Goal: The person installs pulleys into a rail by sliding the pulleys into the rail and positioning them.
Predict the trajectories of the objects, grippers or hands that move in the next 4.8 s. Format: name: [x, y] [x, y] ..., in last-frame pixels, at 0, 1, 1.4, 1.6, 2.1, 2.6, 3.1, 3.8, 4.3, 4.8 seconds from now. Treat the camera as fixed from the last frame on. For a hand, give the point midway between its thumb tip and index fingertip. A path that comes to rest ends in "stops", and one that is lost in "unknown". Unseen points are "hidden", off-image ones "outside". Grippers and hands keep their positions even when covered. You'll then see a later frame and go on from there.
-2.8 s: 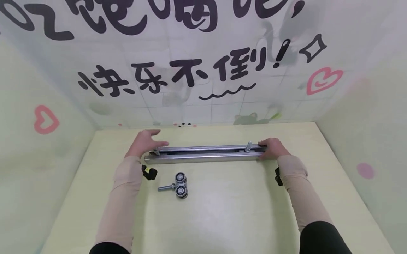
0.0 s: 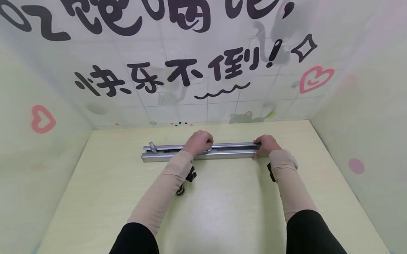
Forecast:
metal pulley with threaded bolt: [180, 189] [180, 189] [180, 189] [180, 189] [180, 189] [177, 178] [173, 181] [186, 181] [193, 179] [193, 179]
left hand: [206, 143] [148, 153] stops
right hand: [248, 149] [248, 149] [244, 146] [222, 138] [154, 179] [152, 184] [166, 179] [179, 173] [188, 174] [190, 175]

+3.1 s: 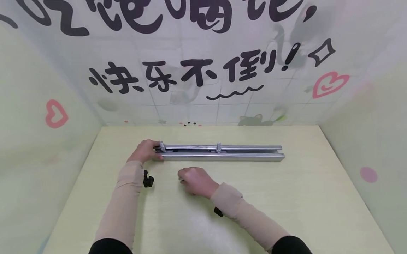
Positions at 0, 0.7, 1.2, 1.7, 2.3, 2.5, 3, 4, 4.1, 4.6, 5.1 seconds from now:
metal pulley with threaded bolt: [183, 181] [196, 181] [203, 180] [203, 180] [241, 172] [258, 171] [288, 169] [290, 152] [288, 152] [283, 152] [280, 150]
right hand: [176, 179] [189, 174] [199, 174] [200, 176] [242, 163] [260, 162] [291, 161] [293, 143] [291, 143] [284, 144] [277, 143]

